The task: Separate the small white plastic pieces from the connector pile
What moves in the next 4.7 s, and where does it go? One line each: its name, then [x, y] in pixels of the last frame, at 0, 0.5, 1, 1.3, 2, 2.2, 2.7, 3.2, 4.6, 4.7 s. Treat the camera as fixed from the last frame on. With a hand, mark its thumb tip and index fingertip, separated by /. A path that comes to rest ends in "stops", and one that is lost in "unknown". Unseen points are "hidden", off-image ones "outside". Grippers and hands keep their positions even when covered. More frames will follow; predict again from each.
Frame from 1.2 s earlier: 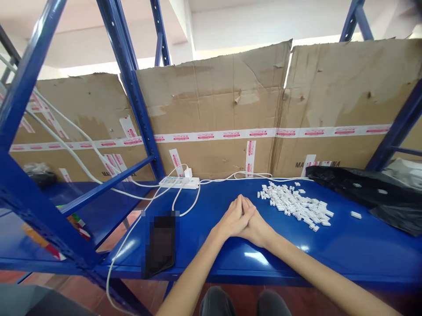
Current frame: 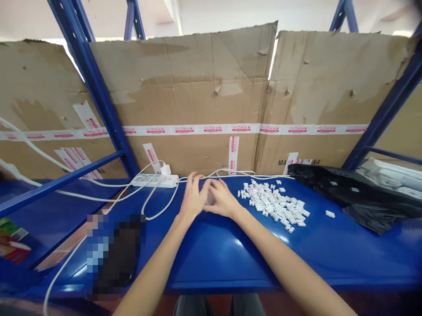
black smartphone: [120, 255] [123, 248] [131, 238] [187, 207] stops
left hand: [206, 183]/[205, 179] [140, 234]/[114, 235] [148, 214]/[121, 211] [196, 192]/[174, 182] [167, 180]/[181, 183] [172, 181]/[184, 181] [176, 184]/[183, 180] stops
right hand: [201, 207]/[201, 189] [179, 225]/[194, 241] [154, 264]/[155, 248] [175, 231]/[177, 201] [181, 233]/[181, 210] [182, 226]/[181, 207] [191, 216]/[182, 204] stops

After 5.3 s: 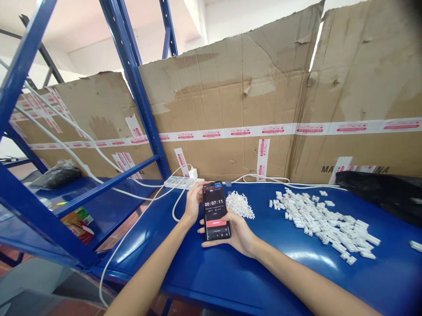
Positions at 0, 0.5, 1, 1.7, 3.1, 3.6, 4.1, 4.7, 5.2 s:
black smartphone: [216, 212] [216, 211] [216, 211] [202, 229] [171, 241] stops
left hand: [203, 186]/[210, 184] [203, 186]/[210, 184] [204, 186]/[211, 183] [218, 203]/[212, 199] [238, 226]/[236, 226] [249, 233]/[253, 235] [246, 235]/[247, 232] [246, 240]/[250, 241] [245, 240]/[249, 241]
right hand: [220, 218]/[211, 210] [227, 200]/[209, 210] [227, 199]/[209, 207] [217, 206]/[194, 212] [277, 219]/[282, 220] [251, 226]/[249, 229] [250, 245]/[245, 232] [248, 249]/[243, 238] [247, 247]/[243, 237]

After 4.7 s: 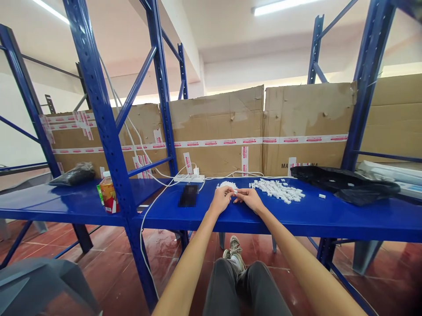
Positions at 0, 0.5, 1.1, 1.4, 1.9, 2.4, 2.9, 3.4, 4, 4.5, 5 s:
right hand: [233, 194]/[231, 194] [233, 194]/[231, 193] [233, 193]/[232, 194] [233, 194]/[231, 195] [233, 193]/[231, 196] [237, 191]/[236, 195] [241, 190]/[240, 189] [237, 193]/[237, 191] [236, 196]/[235, 192] stops

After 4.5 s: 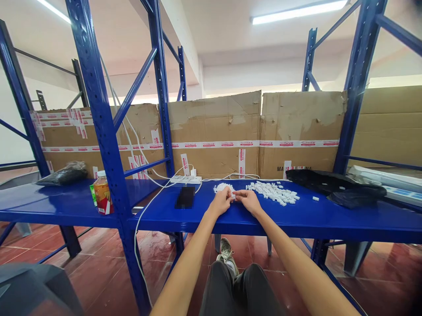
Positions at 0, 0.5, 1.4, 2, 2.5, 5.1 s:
left hand: [231, 199]/[231, 197] [232, 199]/[234, 195] [237, 201]/[234, 202] [234, 199]/[232, 200] [236, 202]/[232, 204] [243, 198]/[243, 197]
right hand: [235, 197]/[232, 194] [233, 196]/[230, 192] [230, 196]/[231, 195] [231, 192]/[234, 199] [229, 195]/[236, 204] unknown

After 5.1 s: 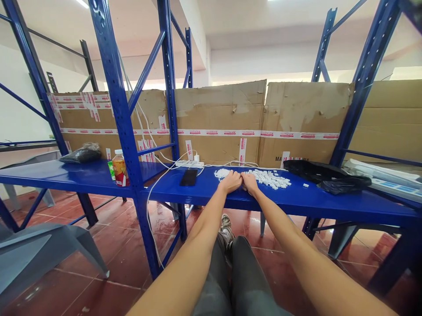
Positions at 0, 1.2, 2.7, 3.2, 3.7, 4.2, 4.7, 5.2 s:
left hand: [239, 180]/[239, 180] [237, 177]/[235, 174] [229, 177]/[232, 178] stops

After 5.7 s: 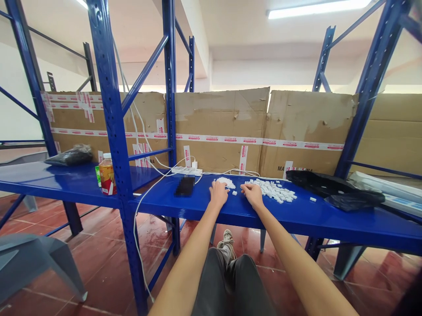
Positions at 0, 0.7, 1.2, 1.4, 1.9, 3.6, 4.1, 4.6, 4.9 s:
left hand: [226, 189]/[228, 186] [228, 191]/[231, 190] [241, 194]/[241, 191] [245, 193]/[244, 188] [244, 188]/[246, 189] [167, 183]/[169, 182] [167, 185]/[170, 182] [168, 184]/[171, 183] [174, 184]/[177, 183]
right hand: [241, 184]/[240, 189] [238, 186]/[238, 186] [247, 188]/[249, 186] [247, 187]/[250, 186] [248, 183]/[251, 183] unknown

